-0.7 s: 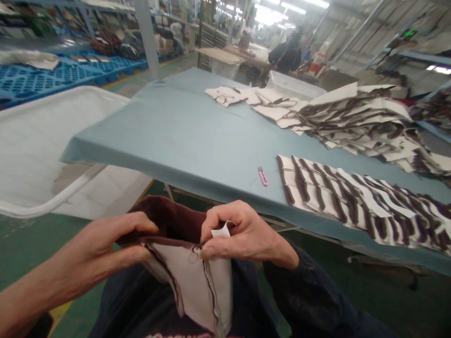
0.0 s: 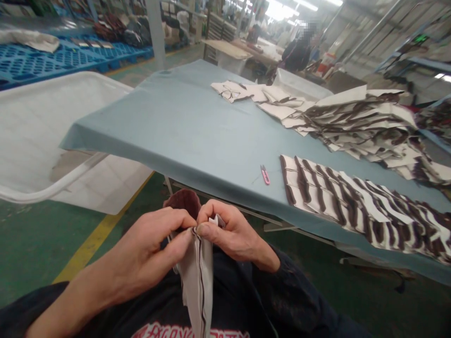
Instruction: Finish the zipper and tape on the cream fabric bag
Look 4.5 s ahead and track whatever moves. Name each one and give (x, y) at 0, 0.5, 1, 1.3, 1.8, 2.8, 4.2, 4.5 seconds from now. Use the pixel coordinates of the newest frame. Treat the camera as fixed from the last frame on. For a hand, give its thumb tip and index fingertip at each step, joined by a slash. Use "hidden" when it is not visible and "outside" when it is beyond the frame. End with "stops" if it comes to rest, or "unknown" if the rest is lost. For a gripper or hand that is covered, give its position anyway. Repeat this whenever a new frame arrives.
cream fabric bag with brown lining: (194, 263) (203, 264) (202, 261) (200, 262) (197, 261) (200, 265) (194, 262) (197, 260)
left hand: (191, 228)/(190, 247) (196, 226)/(193, 247) (195, 224)/(189, 246) (194, 223)/(185, 243) (188, 220)/(184, 241) (190, 228)/(188, 243) (190, 229)/(185, 235) (191, 226)/(191, 236)
right hand: (184, 239)/(203, 231) (190, 255)/(208, 231) (189, 245)/(207, 232) (193, 232)/(202, 228) (196, 229)/(201, 231) (196, 231)/(202, 232) (180, 235)/(199, 226) (180, 233)/(199, 229)

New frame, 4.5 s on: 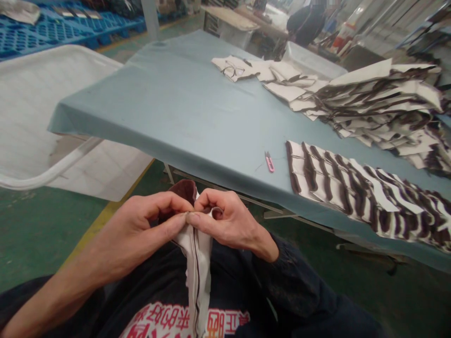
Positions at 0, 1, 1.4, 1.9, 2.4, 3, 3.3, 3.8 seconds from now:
cream fabric bag with brown lining: (195, 252) (196, 257) (192, 256) (190, 253) (179, 256) (119, 258) (109, 267) (120, 257)
white fabric tape strip: (212, 213) (213, 219) (211, 219) (209, 223) (193, 224) (155, 238) (138, 244) (168, 256)
left hand: (189, 216)/(189, 226) (184, 225)/(172, 234) (177, 216)/(179, 228) (171, 211)/(176, 217) (168, 234)/(165, 245) (87, 262)/(103, 268) (87, 275)/(100, 287) (100, 255)/(107, 249)
right hand: (177, 224)/(198, 219) (178, 225)/(192, 227) (185, 213)/(193, 223) (189, 215)/(188, 217) (171, 221)/(171, 224) (135, 224)/(133, 229) (138, 220)/(131, 222) (153, 233)/(159, 249)

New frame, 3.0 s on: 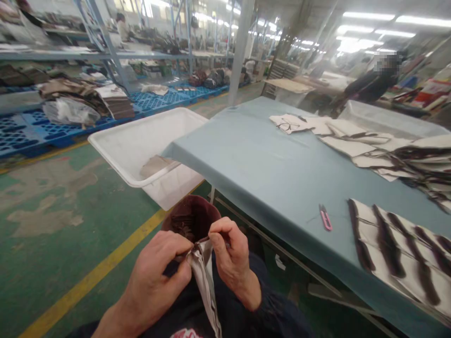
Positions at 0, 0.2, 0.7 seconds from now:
cream fabric bag with brown lining: (199, 255) (192, 259) (189, 256)
white fabric tape strip: (220, 251) (208, 250) (219, 274)
left hand: (184, 248)/(194, 257) (183, 258)/(190, 271) (181, 248)/(181, 246)
right hand: (209, 233)/(207, 237) (212, 231)/(205, 230) (214, 247)/(209, 264)

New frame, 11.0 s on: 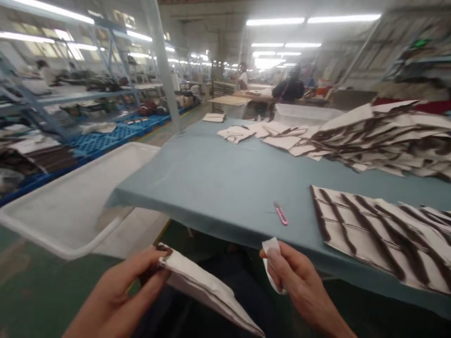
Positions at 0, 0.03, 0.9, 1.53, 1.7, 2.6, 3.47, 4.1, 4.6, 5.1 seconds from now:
cream fabric bag with brown lining: (204, 286) (199, 291) (171, 304) (176, 313) (170, 312) (173, 317) (172, 318) (165, 320) stops
white fabric tape strip: (271, 261) (261, 259) (194, 290) (190, 293) (192, 295) (190, 295) (194, 292) (183, 311) stops
left hand: (165, 269)/(167, 267) (164, 273)/(167, 275) (175, 310)/(181, 325) (174, 311)/(176, 334) (174, 308)/(173, 329) (175, 292)/(160, 326) (177, 299)/(173, 319) (175, 299)/(167, 330) (172, 293)/(177, 318) (172, 306)/(174, 308)
right hand: (268, 244)/(259, 261) (260, 245)/(253, 263) (158, 316)/(184, 300) (162, 313)/(187, 309) (167, 311)/(184, 310) (168, 305)/(182, 306) (176, 298)/(190, 306) (180, 306)/(190, 319) (176, 306)/(188, 317) (175, 301)/(187, 313)

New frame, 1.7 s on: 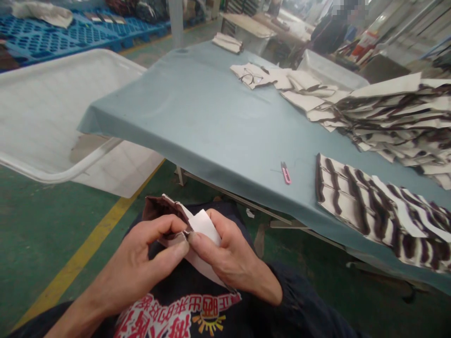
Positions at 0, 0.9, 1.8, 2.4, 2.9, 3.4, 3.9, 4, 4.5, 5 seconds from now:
cream fabric bag with brown lining: (185, 238) (185, 242) (187, 243) (179, 244) (177, 244) (177, 241) (179, 241) (180, 240) (181, 240) (186, 239)
white fabric tape strip: (204, 226) (198, 227) (205, 224) (195, 238) (195, 236) (195, 236) (195, 238) (195, 239) (188, 247) (193, 254)
left hand: (188, 236)/(185, 251) (185, 223)/(170, 248) (189, 228)/(183, 243) (185, 228)/(177, 251) (182, 223)/(183, 242) (181, 234)/(180, 235) (182, 236)/(179, 241) (182, 235)/(179, 241) (180, 240)/(179, 250) (196, 237)/(188, 243)
right hand: (180, 237)/(195, 237) (177, 233)/(189, 235) (189, 228)/(198, 235) (193, 234)/(201, 245) (186, 234)/(197, 243) (186, 230)/(197, 240) (184, 232)/(195, 243) (184, 232)/(195, 244) (176, 243)/(192, 251) (186, 232)/(197, 244)

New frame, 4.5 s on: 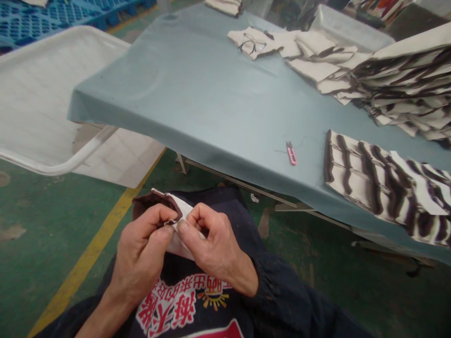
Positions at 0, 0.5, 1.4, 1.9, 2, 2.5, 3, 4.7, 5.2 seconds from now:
cream fabric bag with brown lining: (176, 225) (181, 224) (175, 232) (179, 229) (182, 231) (183, 225) (187, 227) (184, 234) (188, 238)
white fabric tape strip: (185, 232) (190, 238) (193, 289) (199, 286) (201, 288) (209, 282) (210, 268) (202, 285) (191, 275)
left hand: (175, 225)/(175, 234) (192, 222)/(185, 228) (180, 249)/(163, 268) (190, 244)/(170, 264) (180, 248)/(169, 263) (191, 236)/(180, 255) (188, 231)/(191, 248) (183, 238)/(172, 260) (178, 232)/(173, 249)
right hand: (173, 228)/(190, 236) (181, 217)/(194, 229) (172, 252)/(162, 246) (174, 248)/(170, 242) (179, 253)/(170, 240) (191, 239)/(185, 241) (199, 233)/(199, 247) (181, 230)/(194, 244) (183, 226)/(182, 232)

